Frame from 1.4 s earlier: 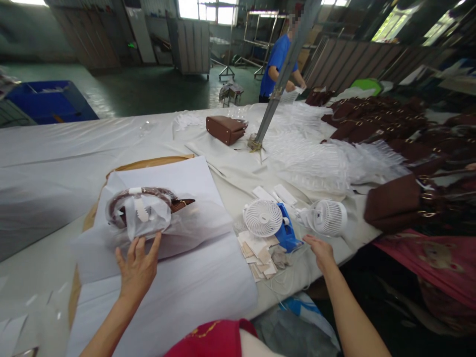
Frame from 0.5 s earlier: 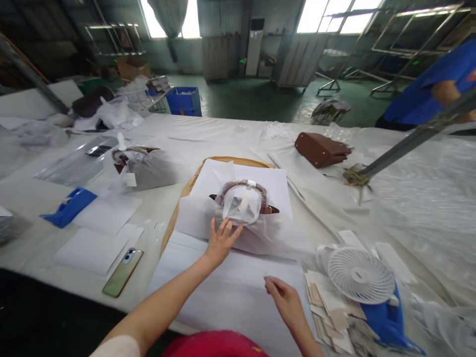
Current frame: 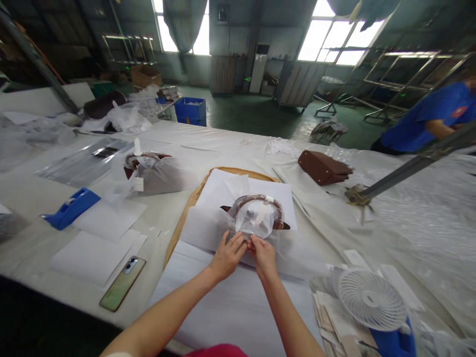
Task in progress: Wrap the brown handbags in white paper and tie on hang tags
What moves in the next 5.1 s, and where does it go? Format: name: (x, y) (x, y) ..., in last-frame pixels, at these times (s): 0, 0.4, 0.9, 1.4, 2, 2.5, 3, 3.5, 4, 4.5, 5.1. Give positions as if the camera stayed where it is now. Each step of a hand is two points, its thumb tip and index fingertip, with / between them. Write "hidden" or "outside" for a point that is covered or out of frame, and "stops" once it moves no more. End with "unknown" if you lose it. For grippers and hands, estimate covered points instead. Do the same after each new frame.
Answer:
brown handbag wrapped in white paper: (254, 224) (254, 224) (254, 224) (254, 224) (259, 231) (257, 242) (242, 237) (242, 241) stops
paper hang tag with string: hidden hidden hidden hidden hidden hidden hidden (328, 316) (259, 311) (250, 298) (235, 285)
left hand: (241, 251)/(248, 243) (245, 242)/(254, 231) (250, 242)/(255, 236) (256, 248)/(259, 237) (265, 212)/(258, 208) (258, 221)/(252, 216) (227, 249)/(220, 235) (228, 273)/(227, 269) (256, 294)/(259, 296) (251, 302)/(255, 315) (237, 299)/(241, 309)
right hand: (251, 234)/(248, 237) (249, 235)/(248, 236) (252, 240)/(254, 248) (307, 320)/(303, 321) (340, 329)/(342, 321) (333, 325)/(337, 317) (345, 333)/(340, 329) (334, 326)/(331, 321) (268, 326)/(258, 319) (251, 300)/(247, 298) (234, 291)/(236, 279)

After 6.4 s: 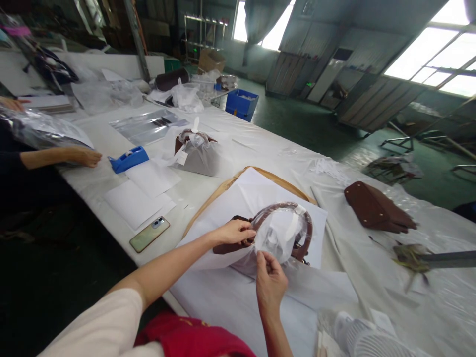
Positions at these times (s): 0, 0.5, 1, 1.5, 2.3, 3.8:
paper hang tag with string: (257, 250) (251, 244) (260, 271) (246, 272) (249, 257) (249, 251)
left hand: (254, 234)/(251, 238) (246, 239)/(243, 241) (257, 253)/(254, 258) (241, 255)/(238, 260) (249, 248)/(246, 253) (247, 247)/(249, 254)
right hand: (259, 252)/(258, 252) (251, 244)/(251, 243) (260, 262)/(262, 255) (243, 282)/(241, 272) (254, 260)/(252, 256) (252, 246)/(248, 250)

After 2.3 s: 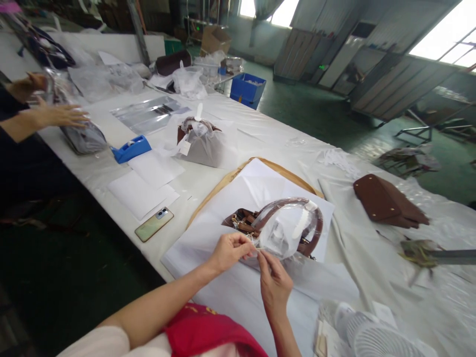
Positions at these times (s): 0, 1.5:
right hand: (260, 256)/(259, 251) (258, 241)/(254, 245)

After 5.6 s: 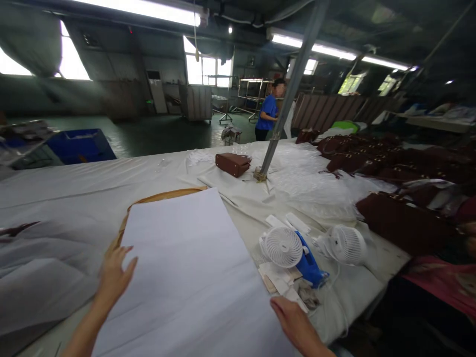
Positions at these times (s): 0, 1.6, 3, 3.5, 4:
brown handbag with gold logo: (232, 169) hidden (201, 162) (195, 180) (181, 218)
brown handbag with plastic-covered handles: (234, 160) (233, 158) (256, 186) stops
right hand: (273, 302)/(270, 309) (233, 170)/(232, 169) (188, 179)/(191, 179) unknown

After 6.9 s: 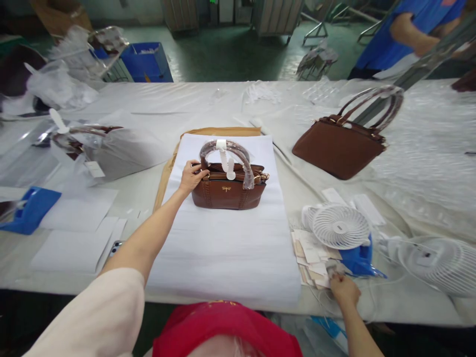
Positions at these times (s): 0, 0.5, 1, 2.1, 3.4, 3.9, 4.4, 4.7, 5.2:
white wrapping paper sheet: (227, 228) (227, 228) (225, 229) (226, 228) (226, 231) (230, 228) (226, 231) (226, 231) (230, 200)

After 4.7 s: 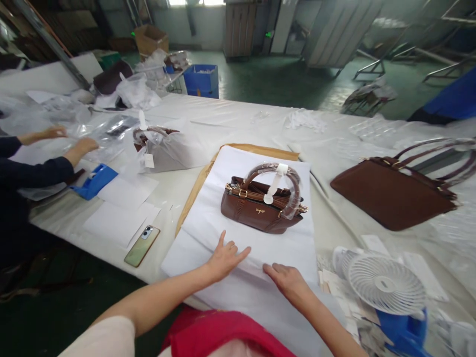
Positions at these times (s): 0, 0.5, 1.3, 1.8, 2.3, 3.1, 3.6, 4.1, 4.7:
brown handbag with gold logo: (261, 206) (261, 206) (267, 197) (267, 201) (263, 203) (261, 212) (258, 210) (258, 205) (258, 205)
white wrapping paper sheet: (249, 248) (262, 216) (264, 208) (262, 213) (261, 225) (259, 240) (253, 234) (249, 237) (263, 222)
left hand: (234, 259)/(249, 249) (242, 199)/(251, 197) (239, 196)/(242, 194) (234, 200)/(239, 198) (250, 204)/(253, 194) (248, 213)/(246, 211) (243, 212)/(244, 204) (227, 225)/(231, 222) (253, 232)/(263, 225)
right hand: (276, 270)/(265, 269) (270, 238)/(262, 223) (271, 210)/(266, 202) (268, 211)/(263, 211) (262, 231)/(257, 229) (256, 251)/(251, 247) (261, 230)/(258, 221) (265, 230)/(260, 228) (279, 212)/(282, 215)

